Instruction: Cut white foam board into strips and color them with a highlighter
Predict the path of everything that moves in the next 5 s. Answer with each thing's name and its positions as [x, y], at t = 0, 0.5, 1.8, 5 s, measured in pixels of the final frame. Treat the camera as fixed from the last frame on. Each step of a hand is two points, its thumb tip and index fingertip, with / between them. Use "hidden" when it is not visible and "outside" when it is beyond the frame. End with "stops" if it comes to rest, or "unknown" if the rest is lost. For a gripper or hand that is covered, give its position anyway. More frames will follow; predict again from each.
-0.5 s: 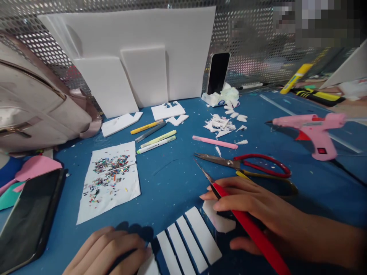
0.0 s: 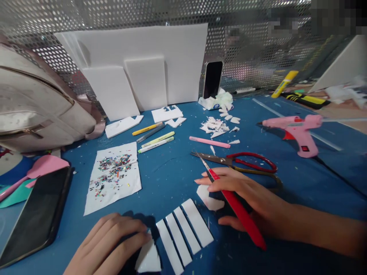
red utility knife: [236, 208] [222, 222] [266, 272] outside
right hand: [221, 223]/[211, 195] [218, 250]/[192, 208] [232, 246]/[244, 264] [359, 272]/[325, 253]

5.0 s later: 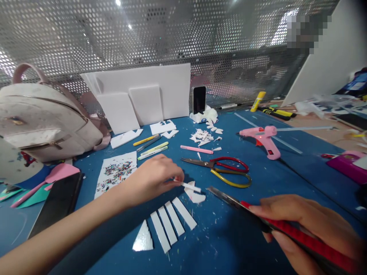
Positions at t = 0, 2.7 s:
red utility knife: [284, 228] [210, 191]
left hand: [182, 182]/[180, 184] [148, 228]/[155, 218]
right hand: [276, 225]/[253, 212] [199, 205]/[189, 181]

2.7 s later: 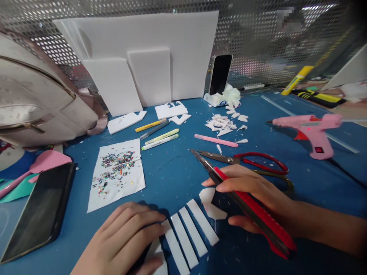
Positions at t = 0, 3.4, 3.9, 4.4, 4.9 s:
red utility knife: [252, 208] hidden hidden outside outside
white foam strip: [175, 248] outside outside outside outside
left hand: [161, 254]/[170, 236] outside unknown

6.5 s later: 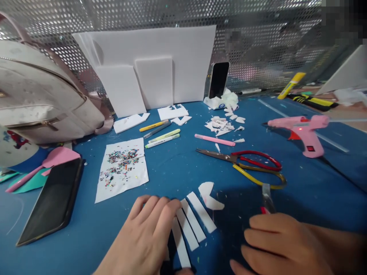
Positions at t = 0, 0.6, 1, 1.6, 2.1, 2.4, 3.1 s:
red utility knife: [266, 208] [261, 206] [258, 205] [250, 269] [264, 228] [208, 170] [177, 157]
white foam strip: [180, 244] [177, 234] [176, 237] [178, 241] [174, 231] stops
left hand: [191, 267]/[181, 208] [187, 249]/[175, 201] [186, 253]/[175, 203] [187, 240]/[187, 198] [160, 222]/[163, 198] [138, 226]/[148, 227] [142, 220]/[151, 222]

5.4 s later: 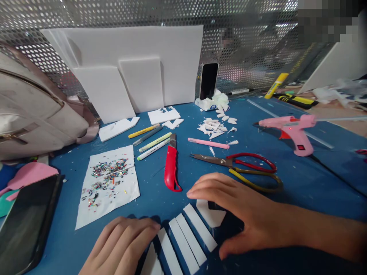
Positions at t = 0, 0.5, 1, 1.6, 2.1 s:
white foam strip: [200, 228] [202, 229] [204, 235] [207, 242] [205, 241]
right hand: [219, 251]/[189, 200] [212, 261]/[181, 207] [207, 267]/[178, 216] outside/[171, 223] outside/[179, 225]

